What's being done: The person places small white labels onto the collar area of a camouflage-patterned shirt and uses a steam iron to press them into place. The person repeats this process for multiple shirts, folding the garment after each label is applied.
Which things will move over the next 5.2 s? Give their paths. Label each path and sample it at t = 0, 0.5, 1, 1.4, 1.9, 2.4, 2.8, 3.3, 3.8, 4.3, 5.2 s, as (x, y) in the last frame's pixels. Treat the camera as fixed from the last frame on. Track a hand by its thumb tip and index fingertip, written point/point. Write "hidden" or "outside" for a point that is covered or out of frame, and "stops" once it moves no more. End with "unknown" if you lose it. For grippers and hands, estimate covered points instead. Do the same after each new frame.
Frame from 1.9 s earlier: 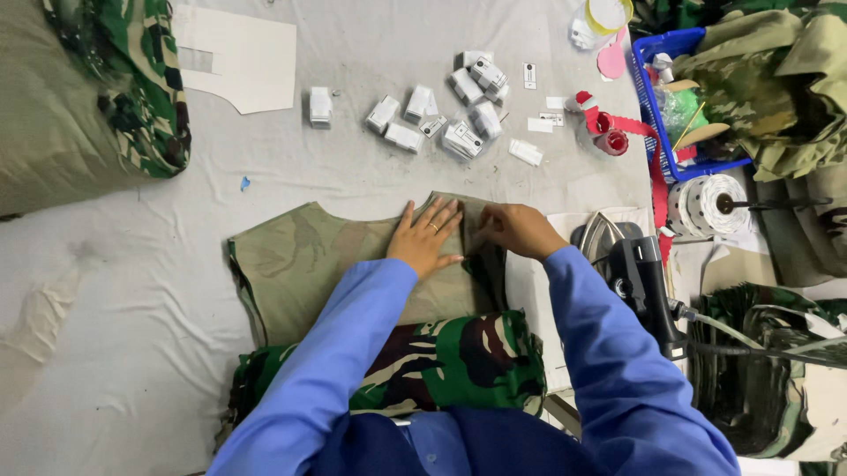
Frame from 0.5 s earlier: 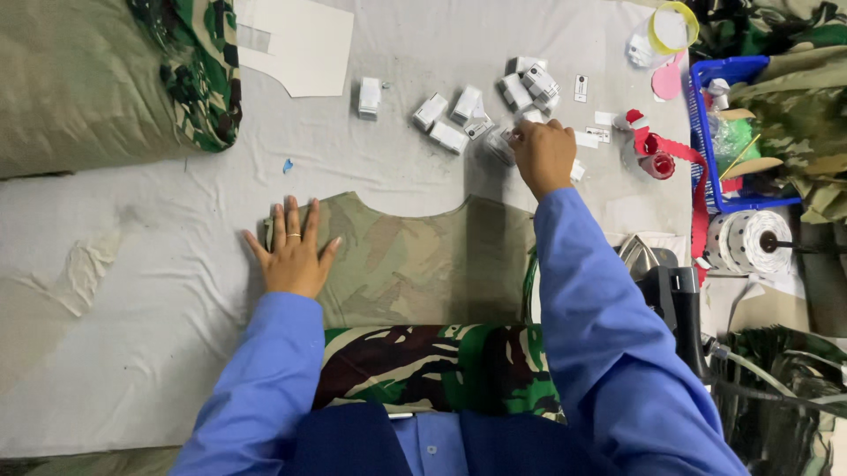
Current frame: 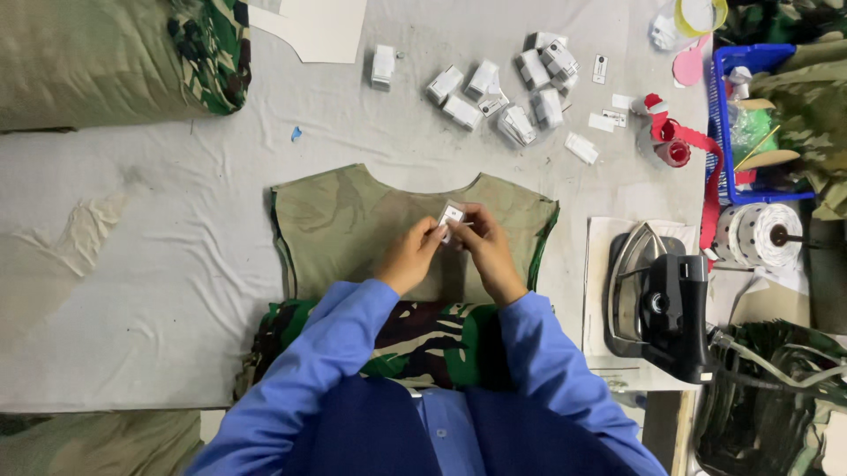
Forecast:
black steam iron: (662, 301) (662, 301) (662, 301) (662, 301) (664, 301) (406, 224) (610, 265) (676, 315) stops
camouflage shirt panel: hidden hidden hidden hidden hidden hidden hidden hidden (426, 372) (425, 378) (415, 250)
small white label: (451, 218) (421, 224) (424, 228) (425, 226) (423, 227) (423, 227) (423, 227) (423, 227) (423, 227) (423, 227) hidden
left hand: (447, 229)/(446, 235) (401, 224)/(366, 183) (409, 235)/(360, 177) (408, 233)/(364, 179) (308, 202)/(281, 170) (286, 201)/(265, 204) (280, 205)/(262, 204) (431, 367)/(428, 322) (429, 401)/(422, 359) (432, 399)/(426, 375) (331, 204)/(314, 194)
right hand: (450, 223)/(452, 214) (434, 228)/(443, 210) (438, 231)/(469, 212) (441, 230)/(469, 212) (682, 262)/(706, 269) (357, 242)/(361, 199) (599, 226)/(625, 226) (460, 374)/(466, 339) (437, 384)/(445, 380) (442, 387)/(451, 386) (517, 210)/(527, 197)

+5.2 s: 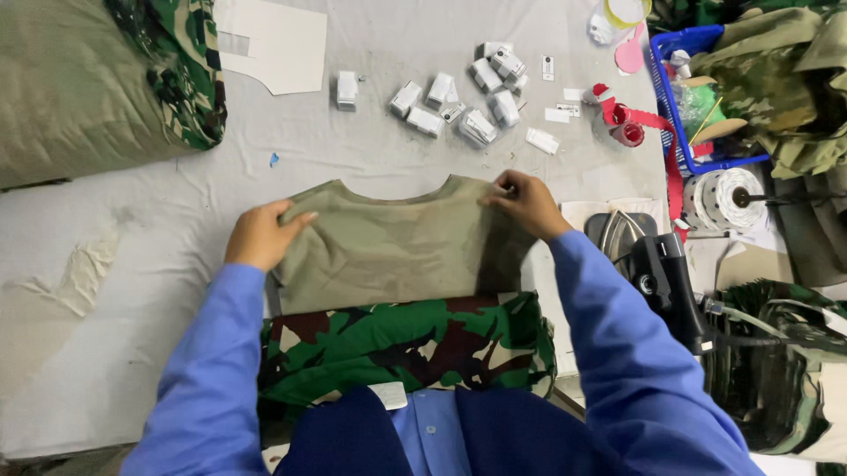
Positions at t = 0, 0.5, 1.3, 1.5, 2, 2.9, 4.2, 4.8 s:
black steam iron: (655, 284) (655, 284) (655, 284) (655, 284) (655, 284) (655, 284) (385, 225) (636, 272)
small white label: hidden hidden (487, 113) (443, 190) (405, 227) (403, 227) hidden (400, 234)
left hand: (311, 216)/(296, 210) (321, 201)/(305, 194) (350, 227)/(326, 187) (356, 224)/(333, 190) (380, 235)/(333, 193) (392, 235)/(337, 183) (275, 217)/(257, 223) (334, 254)/(310, 230)
right hand: (488, 203)/(496, 190) (474, 183)/(476, 181) (498, 113)/(501, 113) (448, 180)/(448, 178) (417, 233)/(442, 215) (417, 232)/(439, 212) (334, 244)/(332, 210) (632, 228)/(653, 230)

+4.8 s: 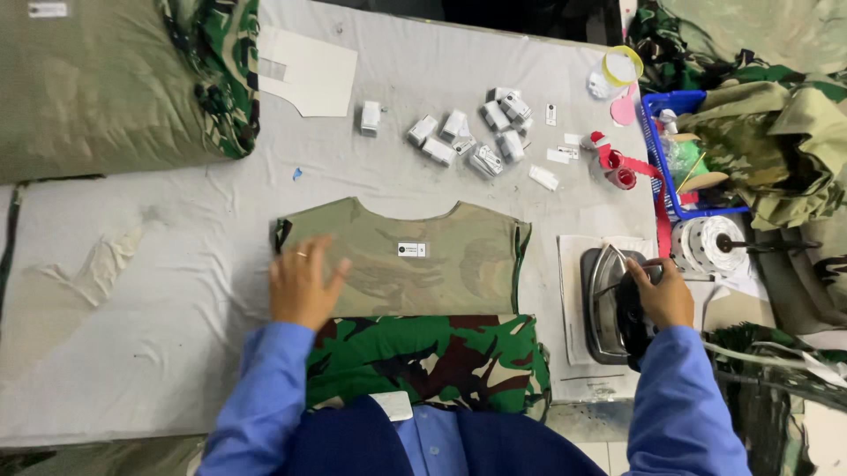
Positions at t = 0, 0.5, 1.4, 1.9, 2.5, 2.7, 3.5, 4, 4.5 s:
camouflage shirt panel: hidden (416, 366) (410, 360) (399, 271) (408, 266) stops
small white label: hidden hidden hidden hidden hidden hidden (486, 156) (412, 257) (411, 248)
left hand: (349, 264)/(329, 240) (410, 384)/(413, 370) (317, 373)/(332, 358) (343, 220)/(324, 218) (398, 283)/(407, 249) (363, 236)/(347, 201) (365, 234)/(348, 198) (411, 268)/(398, 259) (399, 254)/(356, 207)
right hand: (626, 263)/(645, 266) (433, 375)/(436, 374) (498, 363)/(494, 347) (474, 219)/(483, 218) (427, 299)/(423, 262) (496, 198)/(511, 177) (489, 159)/(491, 153) (422, 258)/(422, 247) (424, 252)/(445, 240)

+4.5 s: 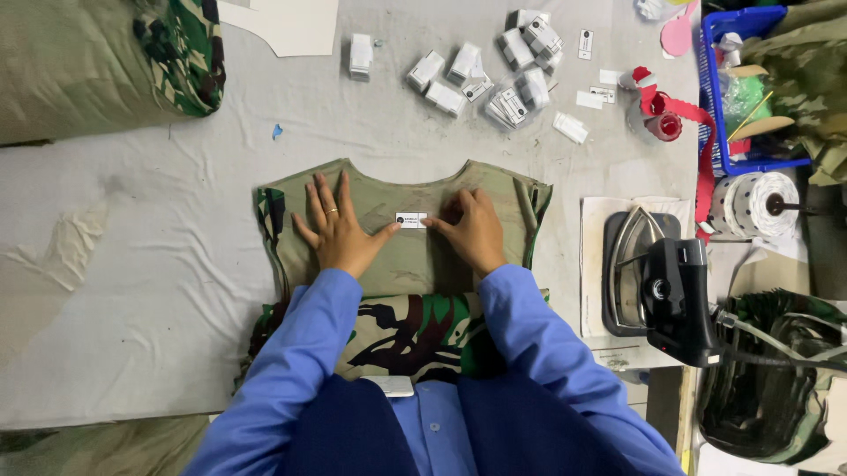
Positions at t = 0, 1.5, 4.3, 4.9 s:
black steam iron: (668, 288) (430, 230) (676, 293) (676, 293)
left hand: (397, 229)/(345, 175) (265, 211)/(243, 189) unknown
right hand: (426, 224)/(451, 209) (393, 246)/(414, 208) unknown

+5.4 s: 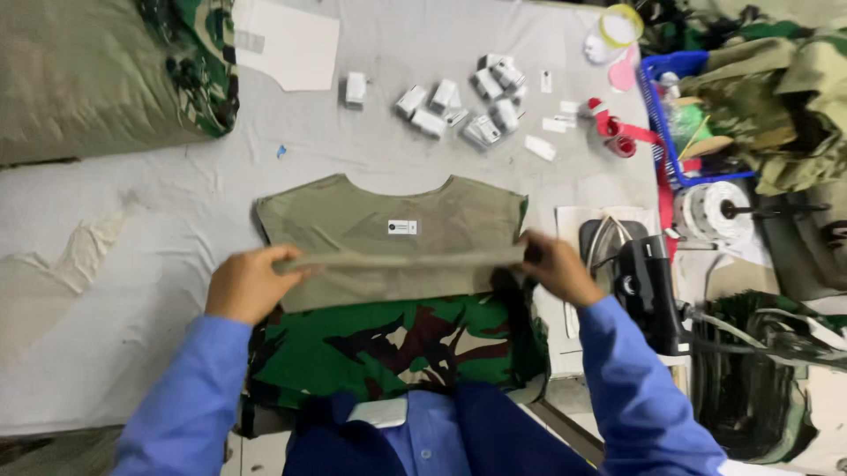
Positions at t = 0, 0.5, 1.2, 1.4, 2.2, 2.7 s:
camouflage shirt panel: (404, 275) (397, 258) stops
small white label: hidden hidden hidden hidden (479, 141) (443, 191)
left hand: (310, 278)/(299, 263) (344, 213)/(321, 212) (394, 271)/(394, 233) (354, 235)/(330, 196) (347, 231)/(318, 193) (398, 248)/(385, 197)
right hand: (517, 270)/(518, 247) (474, 206)/(483, 205) (466, 186)/(466, 178) (487, 142)/(490, 136) (491, 141)/(496, 136) (447, 185)/(451, 181)

